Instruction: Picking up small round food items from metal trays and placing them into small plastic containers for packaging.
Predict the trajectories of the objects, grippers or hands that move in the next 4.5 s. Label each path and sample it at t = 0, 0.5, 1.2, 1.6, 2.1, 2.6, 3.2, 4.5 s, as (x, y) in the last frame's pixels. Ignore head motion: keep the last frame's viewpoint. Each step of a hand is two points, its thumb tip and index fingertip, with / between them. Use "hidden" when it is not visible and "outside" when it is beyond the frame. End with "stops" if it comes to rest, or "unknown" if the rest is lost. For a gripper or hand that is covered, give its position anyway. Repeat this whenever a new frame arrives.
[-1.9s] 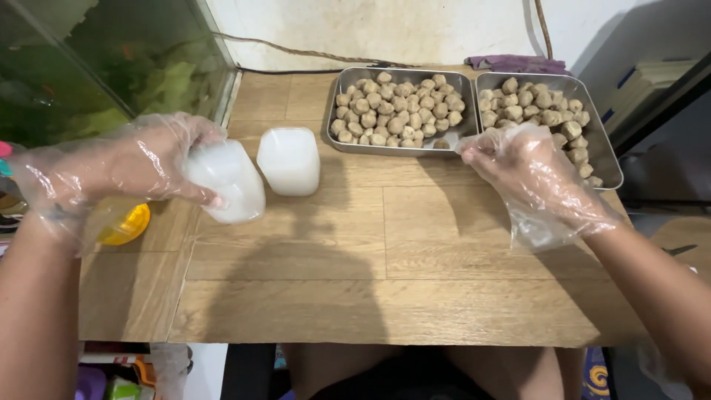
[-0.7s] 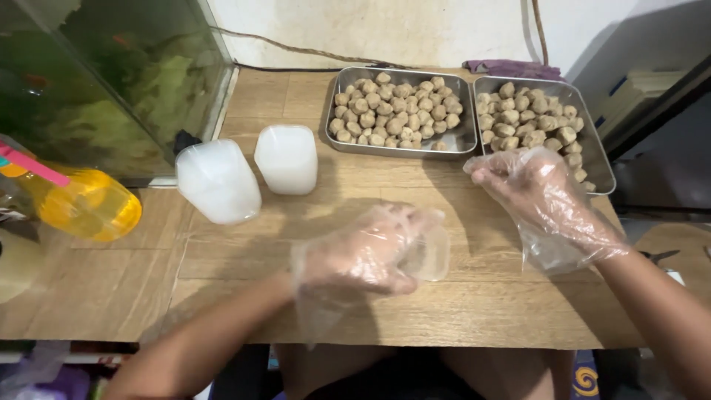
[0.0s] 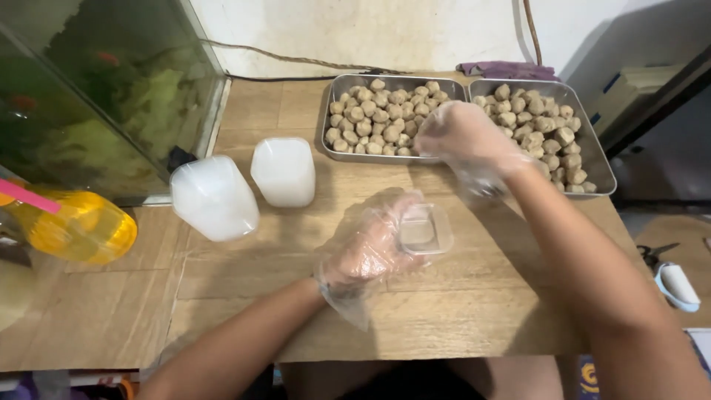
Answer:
round beige food ball: hidden (428, 229) (430, 227) (431, 232) (432, 232) (432, 234) (433, 235) (441, 239)
left hand: (431, 257)/(424, 191) (418, 213)/(428, 198) (425, 251)/(411, 220) (426, 257)/(417, 226) (431, 251)/(412, 195) (421, 235)/(417, 204) (428, 255)/(410, 210) (279, 194)/(302, 120)
right hand: (415, 154)/(418, 145) (421, 195)/(427, 202) (471, 176)/(476, 171) (454, 150)/(459, 145) (447, 137)/(447, 130) (460, 232)/(463, 219) (429, 181)/(432, 165) (481, 183)/(475, 181)

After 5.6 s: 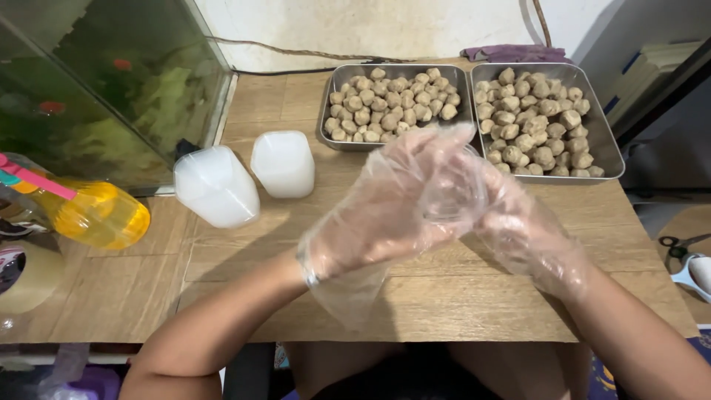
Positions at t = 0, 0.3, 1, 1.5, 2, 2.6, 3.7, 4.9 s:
small clear plastic container: (419, 218) (419, 218) (416, 222) (525, 272) hidden hidden hidden hidden
small clear plastic container: hidden hidden hidden hidden hidden (207, 178) (429, 237) (414, 221)
clear plastic lid: (450, 198) (431, 184) (418, 214) (529, 266) hidden hidden hidden hidden
left hand: (463, 213)/(468, 138) (452, 225)/(440, 154) (405, 205)/(408, 197) (506, 267)/(510, 259) (329, 183)/(348, 169) (208, 216)/(220, 152) (424, 278)/(451, 207) (418, 256)/(420, 187)
right hand: (461, 221)/(448, 153) (421, 229)/(425, 144) (419, 240)/(393, 201) (397, 73)/(395, 84) (405, 110)/(394, 118) (449, 158)/(447, 164) (414, 144)/(416, 134) (438, 117)/(441, 120)

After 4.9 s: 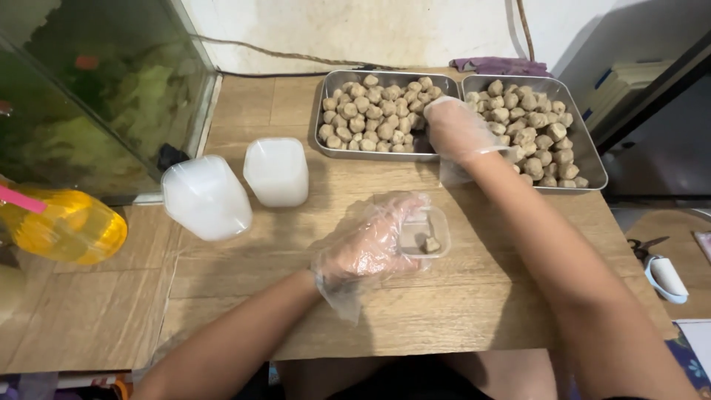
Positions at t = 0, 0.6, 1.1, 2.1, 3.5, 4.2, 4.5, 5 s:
clear plastic lid: hidden hidden hidden hidden hidden (284, 150) (411, 166) (373, 152)
left hand: (425, 267)/(424, 197) (428, 260)/(422, 217) (427, 264)/(429, 203) (426, 267)/(426, 222) (334, 188)/(346, 137) (290, 185)/(286, 136) (438, 215)/(419, 146) (414, 177)/(380, 138)
right hand: (433, 126)/(436, 129) (442, 202)/(452, 211) (437, 137)/(436, 134) (461, 204)/(460, 198) (472, 141)/(467, 147) (481, 135)/(471, 139) (437, 186)/(429, 148) (436, 214)/(451, 228)

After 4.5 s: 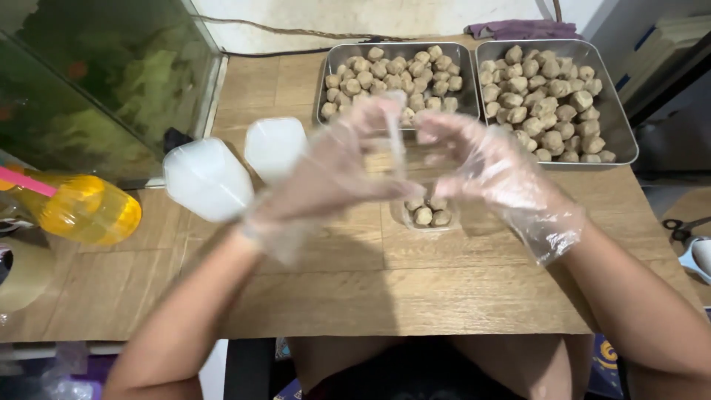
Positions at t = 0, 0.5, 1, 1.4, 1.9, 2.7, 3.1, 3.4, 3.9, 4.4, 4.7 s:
clear plastic lid: (396, 139) (360, 126) (377, 163) (380, 163) (377, 165) (377, 167) (379, 167) (380, 167) (380, 165) (372, 156) (368, 149)
round beige food ball: (438, 202) hidden hidden hidden hidden (422, 199) stops
left hand: (421, 191)/(407, 118) (402, 152)/(370, 111) (400, 188)/(387, 123) (399, 190)/(385, 126) (395, 191)/(381, 125) (405, 189)/(388, 132) (391, 196)/(383, 128) (395, 194)/(394, 140) (394, 194)/(383, 129) (407, 182)/(391, 121) (399, 173)/(377, 110)
right hand: (428, 160)/(421, 120) (429, 191)/(445, 205) (473, 186)/(439, 186) (461, 185)/(423, 197) (411, 207)/(441, 210) (409, 168)/(418, 160) (435, 166)/(434, 178) (449, 170)/(450, 175) (462, 139)/(478, 182) (441, 144)/(452, 174) (508, 111)/(424, 120)

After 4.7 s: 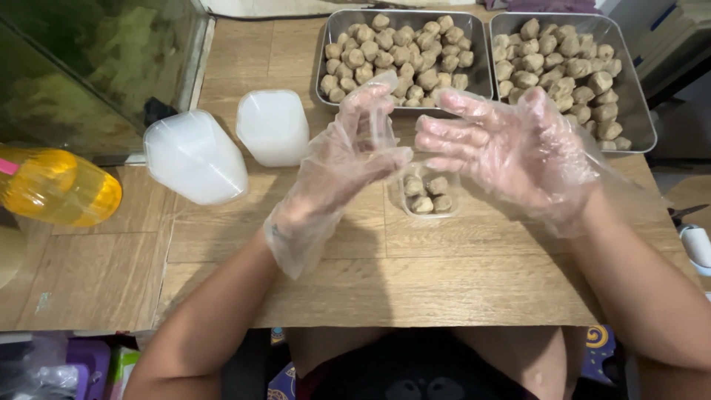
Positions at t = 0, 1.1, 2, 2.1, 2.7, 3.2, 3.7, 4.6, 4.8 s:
small clear plastic container: (429, 191) (438, 194) (454, 206) (458, 207) (485, 210) (477, 211) (471, 212) hidden hidden
clear plastic lid: (379, 131) (439, 186) (455, 203) (459, 204) (486, 204) (478, 207) (473, 208) hidden hidden
left hand: (410, 159)/(385, 87) (443, 218)/(434, 143) (457, 239)/(453, 158) (463, 236)/(457, 159) (541, 216)/(536, 170) (549, 182)/(510, 194) (468, 252)/(474, 169) (258, 196)/(267, 102) (201, 192)/(205, 97)
right hand: (537, 93)/(437, 100) (455, 178)/(454, 183) (463, 192)/(470, 199) (462, 186)/(486, 208) outside outside outside (429, 42)/(423, 44) (444, 55)/(439, 61)

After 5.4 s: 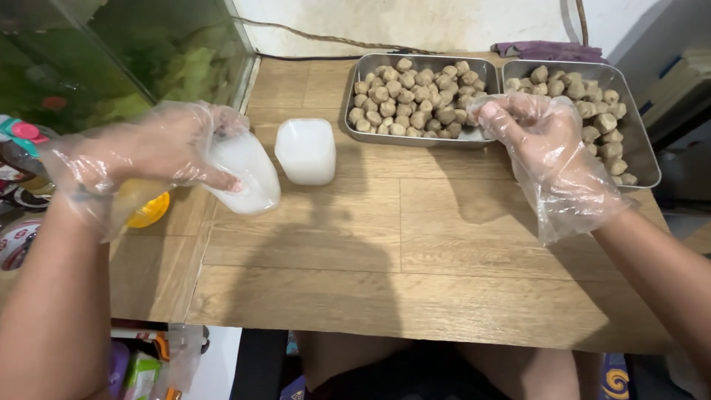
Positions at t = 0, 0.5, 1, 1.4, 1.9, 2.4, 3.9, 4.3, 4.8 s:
small clear plastic container: (238, 167) (393, 206) (444, 211) (448, 215) (448, 212) (447, 215) (445, 206) stops
round beige food ball: hidden hidden hidden hidden (436, 216) hidden (450, 218) (452, 221) (456, 222)
left hand: (231, 190)/(242, 148) (389, 211)/(402, 196) (438, 249)/(447, 174) (433, 231)/(447, 181) (430, 208)/(441, 191) (440, 243)/(447, 216) (441, 200)/(451, 183) (438, 247)/(440, 173) (437, 248)/(438, 159)
right hand: (482, 108)/(472, 112) (467, 118)/(459, 108) (441, 133)/(438, 125) (456, 213)/(461, 223) (479, 113)/(459, 124) (454, 194)/(477, 196) (451, 116)/(443, 119) (448, 131)/(450, 121) (471, 181)/(464, 177)

